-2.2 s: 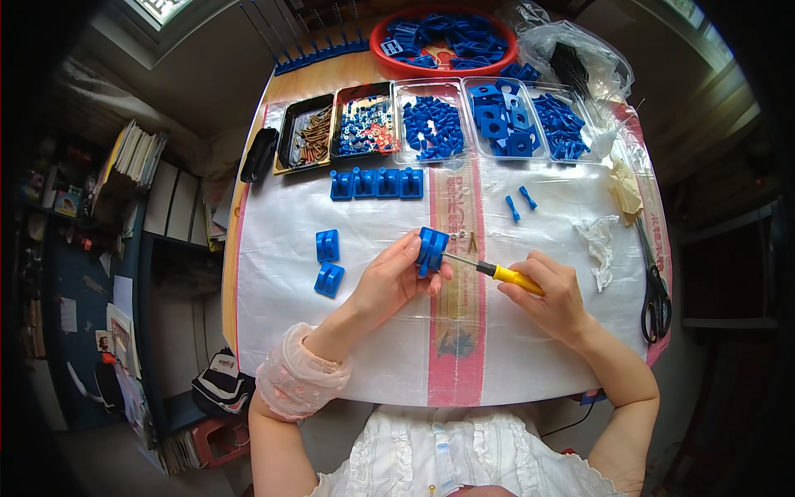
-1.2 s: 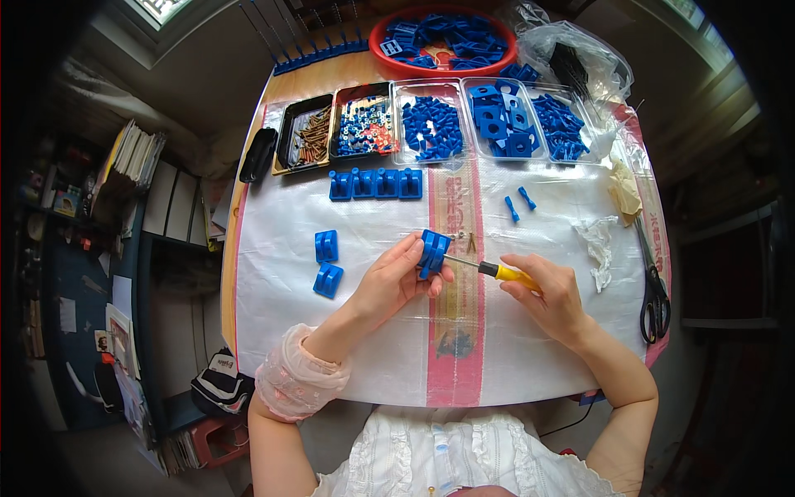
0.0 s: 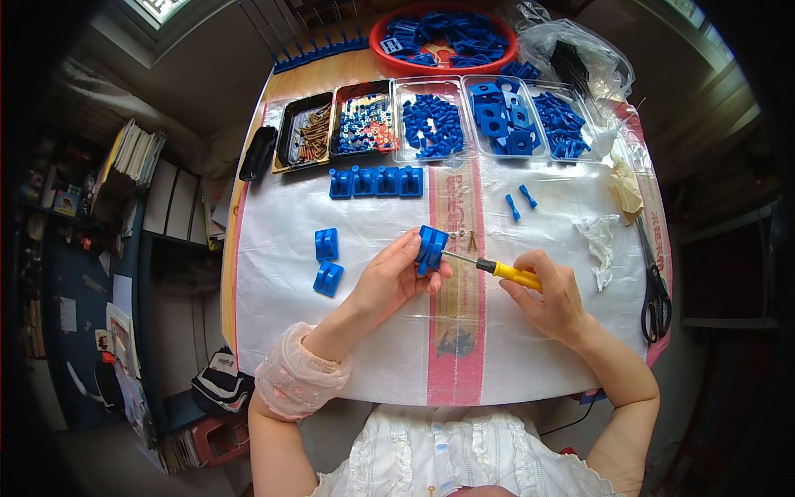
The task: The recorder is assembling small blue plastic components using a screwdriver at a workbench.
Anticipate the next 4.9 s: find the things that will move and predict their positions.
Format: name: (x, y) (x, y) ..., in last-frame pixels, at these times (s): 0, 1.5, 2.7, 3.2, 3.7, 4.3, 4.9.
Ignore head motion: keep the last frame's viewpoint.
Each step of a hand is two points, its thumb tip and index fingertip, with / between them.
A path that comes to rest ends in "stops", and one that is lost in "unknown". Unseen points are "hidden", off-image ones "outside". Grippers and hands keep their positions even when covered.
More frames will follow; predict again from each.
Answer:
left hand: (413, 235)/(442, 239) (427, 249)/(445, 242) (424, 244)/(447, 248) (421, 241)/(454, 246) (428, 240)/(452, 242) (427, 242)/(450, 239) (421, 236)/(448, 234)
right hand: (503, 282)/(519, 268) (507, 277)/(517, 263) (510, 279)/(513, 258) (516, 281)/(528, 273) (515, 275)/(526, 269) stops

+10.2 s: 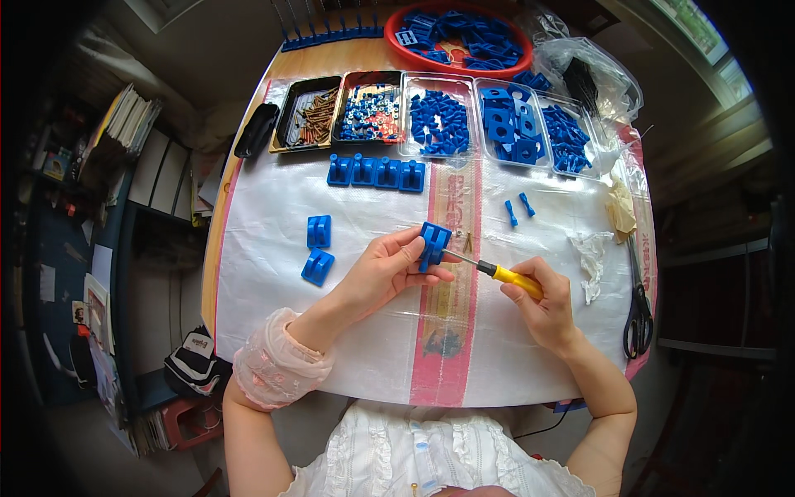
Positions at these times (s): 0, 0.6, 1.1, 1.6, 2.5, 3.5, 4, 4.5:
yellow-handled screwdriver: (496, 271) (495, 275) (496, 276) (500, 272) (503, 280) (500, 285) (495, 294) (501, 275)
left hand: (421, 236)/(445, 236) (423, 238)/(446, 236) (425, 239)/(447, 236) (422, 234)/(446, 236) (417, 236)/(448, 242) (426, 240)/(453, 249) (426, 240)/(455, 251) (426, 234)/(451, 231)
right hand: (502, 287)/(515, 278) (503, 286)/(511, 285) (504, 286)/(512, 289) (501, 287)/(520, 272) (506, 292)/(518, 279) (500, 298)/(514, 287) (493, 306)/(508, 299) (505, 285)/(515, 275)

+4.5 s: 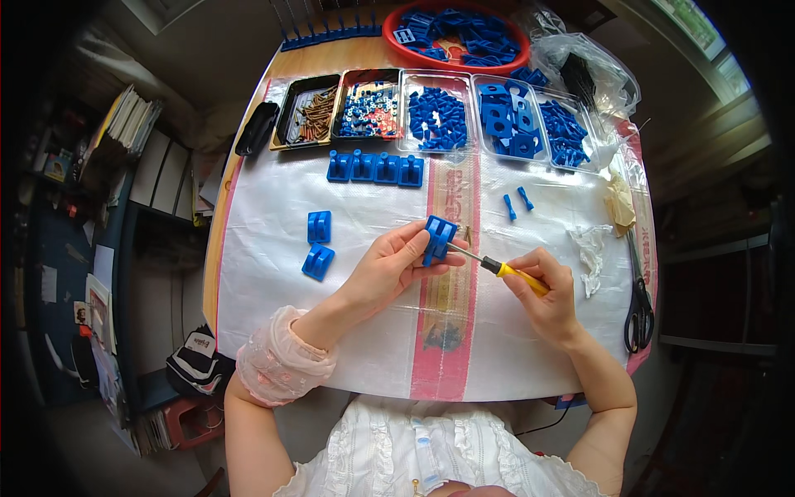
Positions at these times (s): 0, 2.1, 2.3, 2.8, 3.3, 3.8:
yellow-handled screwdriver: (501, 268) (513, 275) (494, 277) (490, 280) (491, 289) (490, 281)
blue plastic bracket with pin: (439, 239) (454, 264) (429, 248) (430, 253) stops
left hand: (425, 228)/(450, 226) (446, 254)/(472, 247) (417, 228)/(445, 228) (420, 227)/(443, 233) (428, 241)/(448, 248) (424, 235)/(445, 240)
right hand: (505, 278)/(515, 268) (502, 289)/(512, 260) (494, 289)/(503, 270) (494, 290)/(500, 273) (493, 298)/(499, 284) (493, 292)/(499, 283)

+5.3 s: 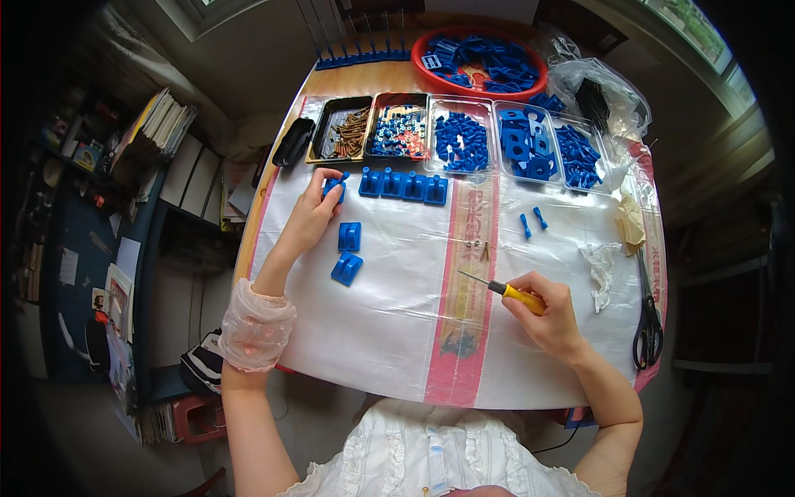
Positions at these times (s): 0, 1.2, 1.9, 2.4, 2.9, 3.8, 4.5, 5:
yellow-handled screwdriver: (506, 290) (503, 292) (502, 295) (503, 294) (525, 270) (564, 257) (531, 227) (467, 241)
blue plastic bracket with pin: (334, 189) (344, 193) (349, 183) stops
blue plastic bracket: (349, 236) (349, 236) (349, 236) (349, 236) (427, 256) (453, 267) stops
small blue plastic pin: (525, 226) (525, 226) (525, 226) (525, 226) (525, 226) (525, 226) (497, 235) hidden
left hand: (340, 187)/(341, 178) (342, 188)/(346, 184) (346, 179)/(348, 168) (352, 230)/(330, 232) (421, 261)/(407, 249) (450, 282)/(446, 257) (452, 280)/(446, 252) (451, 281)/(446, 251)
right hand: (509, 301)/(513, 291) (506, 304)/(512, 293) (505, 305)/(511, 294) (505, 305)/(511, 295) (524, 280)/(531, 272) (545, 254)/(552, 246) (509, 241)/(515, 239) (462, 254)/(465, 249)

